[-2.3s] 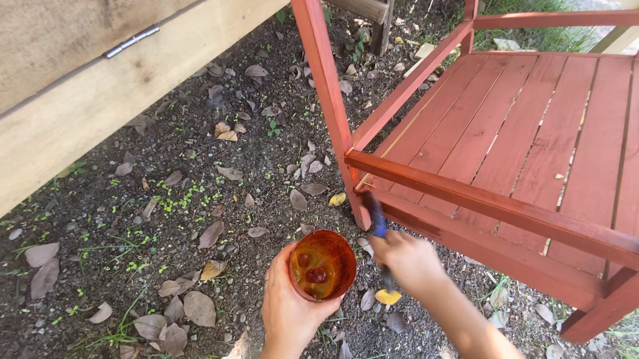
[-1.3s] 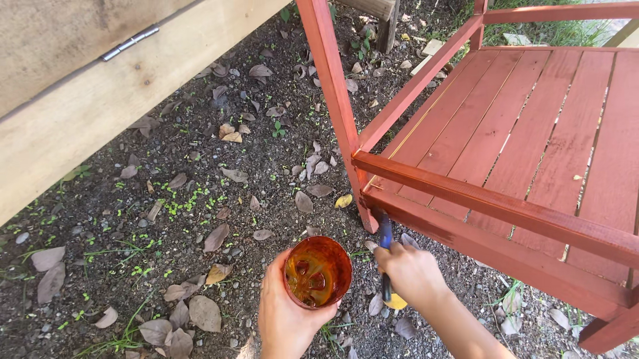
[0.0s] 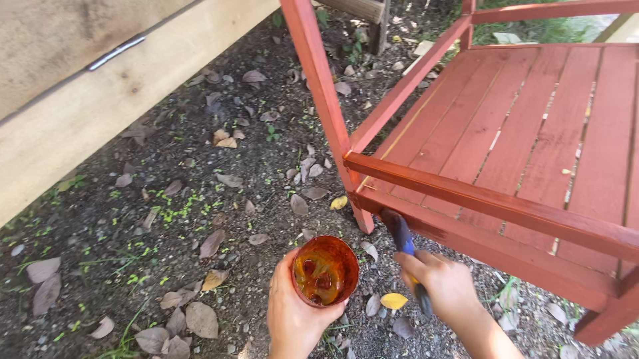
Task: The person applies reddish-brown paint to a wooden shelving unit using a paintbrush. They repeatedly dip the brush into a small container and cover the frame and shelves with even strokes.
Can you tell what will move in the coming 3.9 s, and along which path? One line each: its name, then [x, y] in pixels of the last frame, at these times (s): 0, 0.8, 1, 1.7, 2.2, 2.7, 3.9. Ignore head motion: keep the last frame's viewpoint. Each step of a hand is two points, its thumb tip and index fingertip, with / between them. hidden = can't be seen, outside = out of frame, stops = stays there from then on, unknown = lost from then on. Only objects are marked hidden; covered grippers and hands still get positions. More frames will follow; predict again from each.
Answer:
small red paint cup: [323, 271] [474, 355] outside [497, 335] [470, 335] stops
paintbrush with blue, yellow and black handle: [407, 254] outside outside outside outside outside outside
left hand: [340, 303]/[294, 250] outside/[453, 307] outside/[476, 324] outside/[470, 299] outside/[445, 293] outside/[447, 297] outside/[447, 295]
right hand: [404, 277]/[399, 261] outside outside outside outside outside outside

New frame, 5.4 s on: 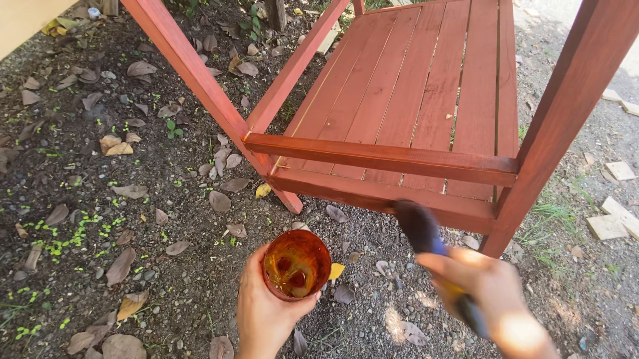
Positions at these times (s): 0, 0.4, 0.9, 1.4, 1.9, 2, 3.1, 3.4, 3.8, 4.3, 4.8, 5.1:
small red paint cup: [297, 265] [293, 264] [270, 268] [276, 266] [270, 263] [272, 262] [264, 262] [253, 264] [253, 265] [235, 269] [226, 268] [240, 265]
paintbrush with blue, yellow and black handle: [439, 261] [468, 260] [319, 212] [339, 218] [384, 244] [355, 233] [346, 235] [301, 219] [299, 215] [298, 215] [321, 222] [285, 205]
left hand: [315, 291]/[267, 240] [313, 293]/[265, 242] [290, 294]/[242, 247] [296, 293]/[247, 245] [290, 289]/[241, 243] [291, 289]/[244, 243] [286, 287]/[235, 242] [275, 291]/[222, 247] [274, 291]/[221, 248] [261, 294]/[202, 255] [250, 292]/[191, 254] [262, 291]/[204, 247]
right hand: [431, 260]/[431, 266] [450, 269]/[438, 253] [328, 231]/[314, 218] [339, 235]/[329, 221] [395, 264]/[374, 246] [365, 253]/[348, 239] [345, 247]/[334, 233] [308, 236]/[293, 224] [302, 233]/[293, 221] [300, 230]/[288, 219] [316, 230]/[309, 223] [287, 218]/[277, 208]

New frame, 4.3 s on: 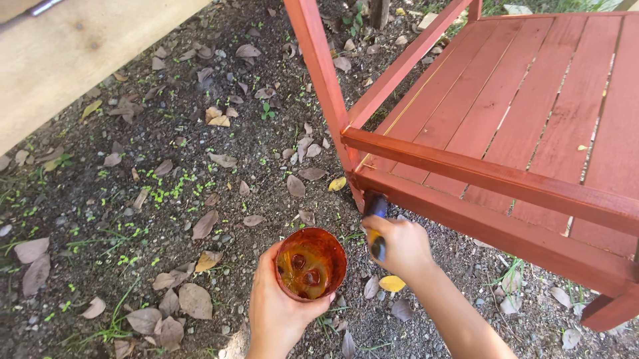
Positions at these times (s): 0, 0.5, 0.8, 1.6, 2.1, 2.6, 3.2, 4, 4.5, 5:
small red paint cup: [310, 264] [304, 261] [317, 262] [379, 266] [453, 305] [430, 299] [437, 272] [531, 239] [605, 146] [570, 126]
paintbrush with blue, yellow and black handle: [375, 224] [405, 239] [366, 211] [518, 324] outside outside outside [577, 266] outside outside
left hand: [331, 296]/[282, 242] [323, 292]/[274, 239] [333, 295]/[287, 235] [401, 307]/[353, 229] [463, 357]/[417, 256] [437, 350]/[397, 253] [446, 324]/[400, 222] [551, 302]/[493, 132] [590, 243]/[527, 73] [553, 216]/[501, 58]
right hand: [374, 240]/[365, 226] [398, 246]/[391, 237] [366, 225]/[357, 212] [482, 322]/[505, 303] [627, 317]/outside [619, 323]/[635, 317] [617, 311]/[638, 293] [521, 281]/[525, 200] outside outside

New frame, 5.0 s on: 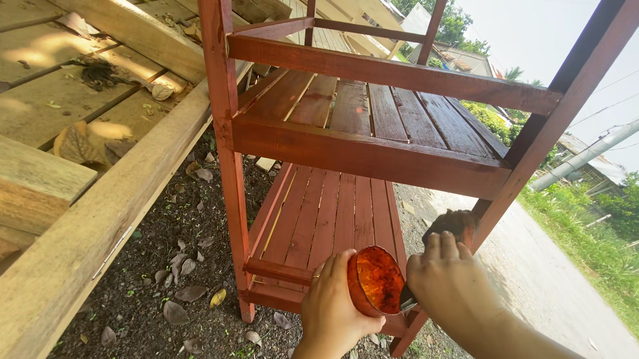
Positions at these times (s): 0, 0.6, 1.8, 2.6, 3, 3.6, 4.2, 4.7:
small red paint cup: [375, 282] [360, 257] [339, 267] [346, 291] [363, 310] [361, 304] [329, 290] [328, 288]
paintbrush with blue, yellow and black handle: [435, 255] [433, 249] [416, 293] [479, 333] [373, 312] [408, 295] [403, 309] [417, 322]
left hand: [378, 319]/[349, 249] [363, 298]/[334, 226] [346, 304]/[318, 241] [341, 330]/[332, 258] [356, 347]/[355, 274] [354, 346]/[342, 276] [327, 328]/[313, 262] [327, 327]/[311, 260]
right hand: [432, 268]/[429, 248] [432, 263]/[435, 253] [409, 305]/[416, 294] [442, 314]/[450, 314] [358, 328]/[360, 303] [401, 308]/[402, 299] [393, 318]/[397, 307] [422, 335]/[412, 322]

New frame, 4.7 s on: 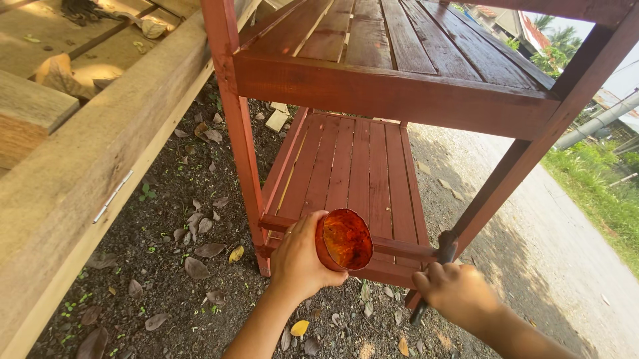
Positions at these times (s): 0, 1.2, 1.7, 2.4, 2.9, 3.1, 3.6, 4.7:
small red paint cup: [343, 240] [351, 235] [367, 225] [338, 238] [300, 261] [288, 258] [264, 252] [216, 258]
paintbrush with blue, yellow and black handle: [434, 274] [458, 234] [470, 195] [411, 260] [425, 275] [412, 278] [368, 263] [289, 250]
left hand: [343, 278]/[325, 213] [353, 273]/[332, 208] [368, 267]/[342, 196] [341, 278]/[316, 209] [310, 297]/[283, 235] [299, 297]/[271, 237] [278, 291]/[245, 233] [232, 292]/[197, 239]
right hand: [439, 286]/[429, 274] [467, 253]/[455, 236] [477, 227]/[471, 223] [407, 277]/[399, 256] [425, 294]/[422, 259] [413, 296]/[408, 262] [372, 277]/[364, 252] [280, 263]/[282, 244]

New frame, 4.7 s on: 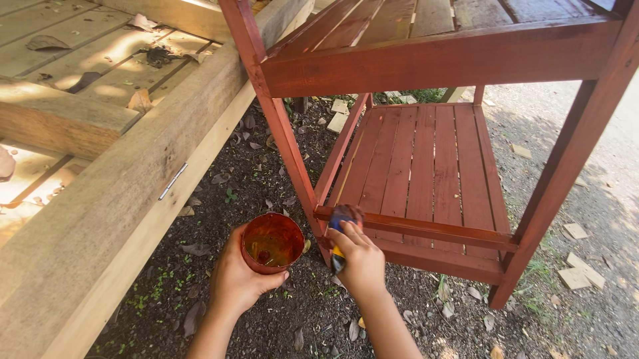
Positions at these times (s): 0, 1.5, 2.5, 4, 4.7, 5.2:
small red paint cup: [272, 243] [276, 242] [327, 252] [327, 226] [442, 261] [466, 292]
paintbrush with blue, yellow and black handle: [341, 237] [342, 254] [482, 257] [432, 270] [634, 337] [554, 319]
left hand: [286, 274]/[256, 227] [290, 273]/[260, 225] [336, 288]/[308, 228] [345, 259]/[315, 209] [453, 304]/[422, 231] [480, 337]/[445, 259]
right hand: [334, 251]/[334, 232] [334, 248]/[337, 241] [475, 244]/[478, 239] [428, 278]/[427, 259] [612, 345]/[607, 314] [546, 332]/[551, 311]

